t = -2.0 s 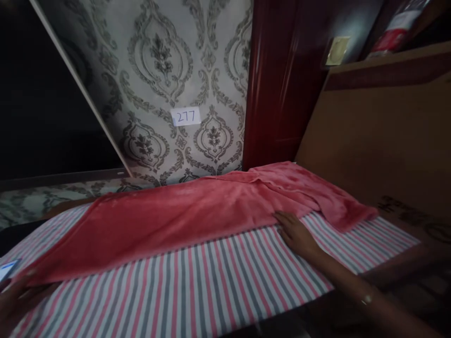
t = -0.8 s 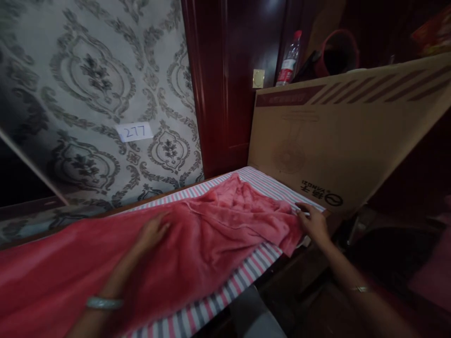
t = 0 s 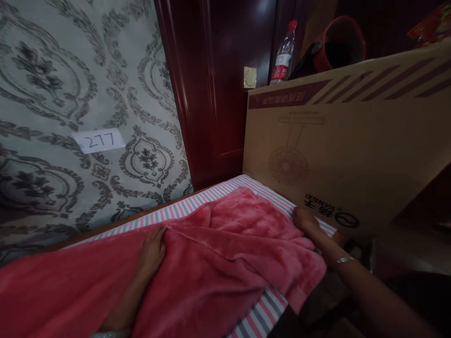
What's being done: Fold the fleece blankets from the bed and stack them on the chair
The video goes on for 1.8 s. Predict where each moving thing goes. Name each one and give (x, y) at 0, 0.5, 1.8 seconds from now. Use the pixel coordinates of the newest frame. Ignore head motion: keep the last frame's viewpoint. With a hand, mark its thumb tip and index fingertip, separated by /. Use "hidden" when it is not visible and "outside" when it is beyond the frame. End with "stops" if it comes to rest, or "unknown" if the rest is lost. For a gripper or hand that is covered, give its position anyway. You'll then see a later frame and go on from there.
left hand: (160, 243)/(166, 229) (167, 231)/(173, 224) (171, 221)/(171, 224)
right hand: (295, 213)/(292, 215) (250, 194)/(253, 194) (322, 251)/(316, 240)

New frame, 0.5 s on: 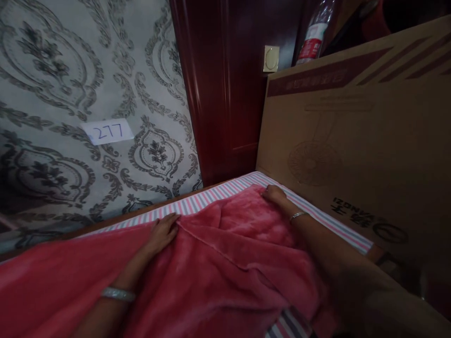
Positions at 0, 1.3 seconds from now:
left hand: (174, 227)/(180, 220) (178, 217)/(179, 219)
right hand: (263, 192)/(267, 192) (362, 271)/(352, 256)

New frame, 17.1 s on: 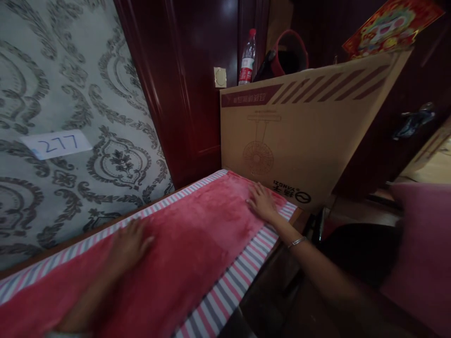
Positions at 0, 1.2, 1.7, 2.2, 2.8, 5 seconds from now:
pink fleece blanket: (159, 263) hidden hidden (155, 306) (176, 272) (178, 267)

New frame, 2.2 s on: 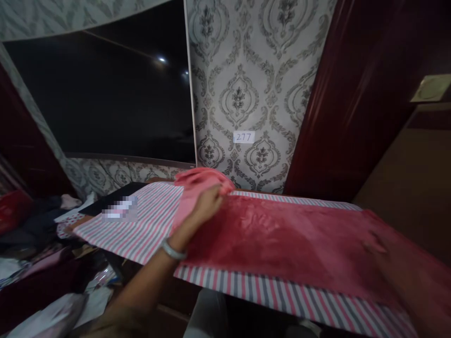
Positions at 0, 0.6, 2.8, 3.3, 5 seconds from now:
pink fleece blanket: (278, 235) (279, 236) (281, 235) (273, 233) (220, 228)
left hand: (219, 195)/(221, 200) (248, 252)/(253, 241) (247, 272)/(258, 272) (233, 270)/(245, 257) (124, 218)/(126, 215)

